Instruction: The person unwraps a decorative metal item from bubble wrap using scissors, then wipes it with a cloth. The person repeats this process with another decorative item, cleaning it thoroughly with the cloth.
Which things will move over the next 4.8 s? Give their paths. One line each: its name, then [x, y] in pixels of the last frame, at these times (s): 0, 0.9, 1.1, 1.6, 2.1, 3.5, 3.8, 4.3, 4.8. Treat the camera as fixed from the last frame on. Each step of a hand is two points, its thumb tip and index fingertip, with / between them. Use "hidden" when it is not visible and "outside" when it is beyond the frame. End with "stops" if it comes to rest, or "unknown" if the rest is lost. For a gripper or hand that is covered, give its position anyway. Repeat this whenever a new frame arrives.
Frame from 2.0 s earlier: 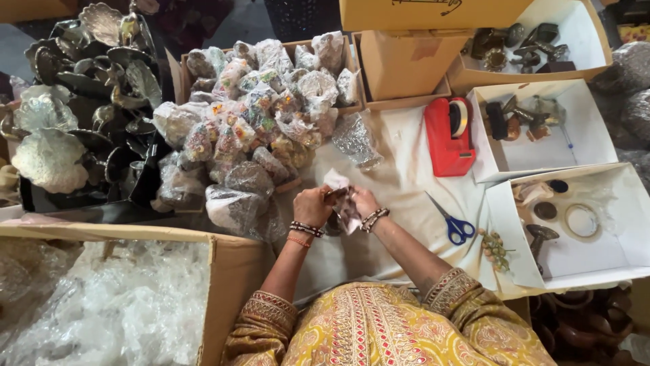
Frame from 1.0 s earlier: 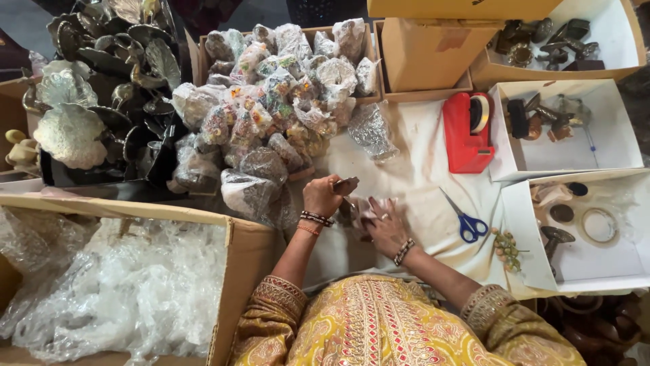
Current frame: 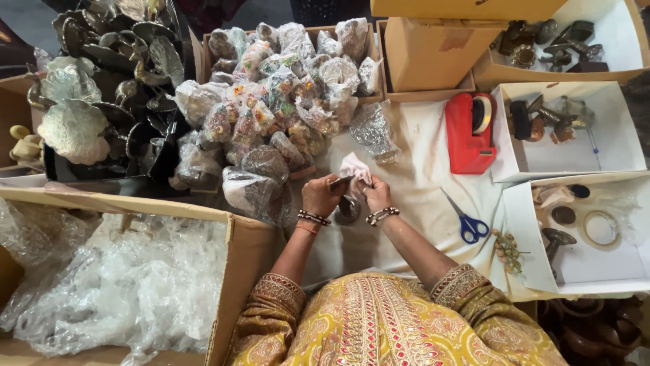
pale pink cloth: [355, 171] [356, 196] [355, 169] [354, 170] [340, 169] [355, 180] [348, 169] [355, 173] [339, 169]
right hand: [358, 183]/[356, 179] [357, 193]/[353, 188] [356, 182]/[354, 175] [360, 183]/[355, 177] [351, 181]/[346, 170] [360, 186]/[356, 179] [354, 180]/[350, 171] [362, 186]/[357, 178] [351, 181]/[345, 172]

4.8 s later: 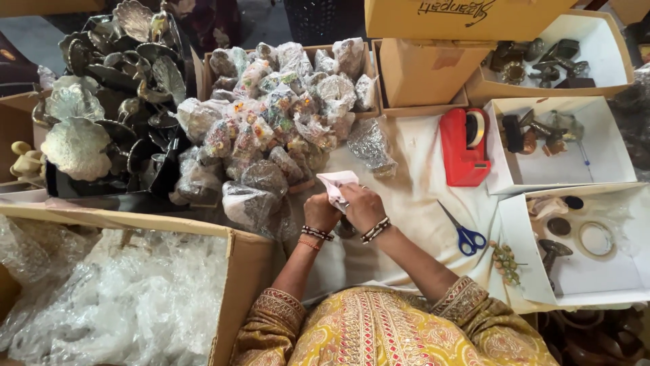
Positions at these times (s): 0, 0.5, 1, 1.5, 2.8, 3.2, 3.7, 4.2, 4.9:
pale pink cloth: [337, 184] [352, 192] [341, 183] [354, 188] [342, 184] [358, 198] [346, 182] [354, 187] [356, 193]
right hand: [349, 195]/[343, 187] [361, 203]/[356, 192] [345, 194]/[344, 185] [362, 197]/[354, 187] [351, 194]/[349, 186] [360, 195]/[355, 194] [351, 191]/[350, 184] [356, 190]/[353, 186] [360, 193]/[356, 191]

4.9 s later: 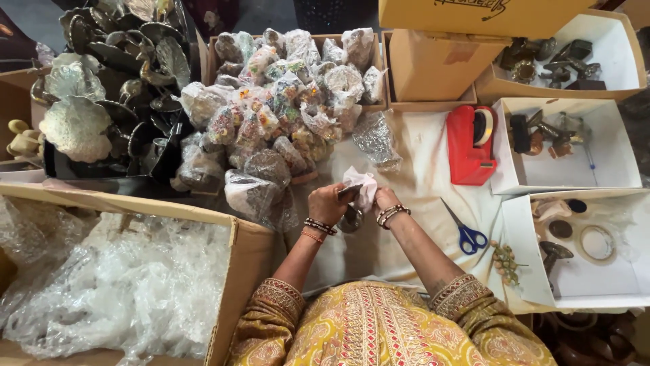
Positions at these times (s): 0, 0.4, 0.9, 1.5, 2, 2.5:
pale pink cloth: [361, 187] [346, 177] [361, 183] [355, 174] [353, 174] [357, 178]
right hand: [365, 187]/[360, 184] [351, 186]/[352, 182] [364, 184]/[360, 182] [361, 184]/[358, 177] [357, 186]/[355, 179] [362, 182]/[357, 177]

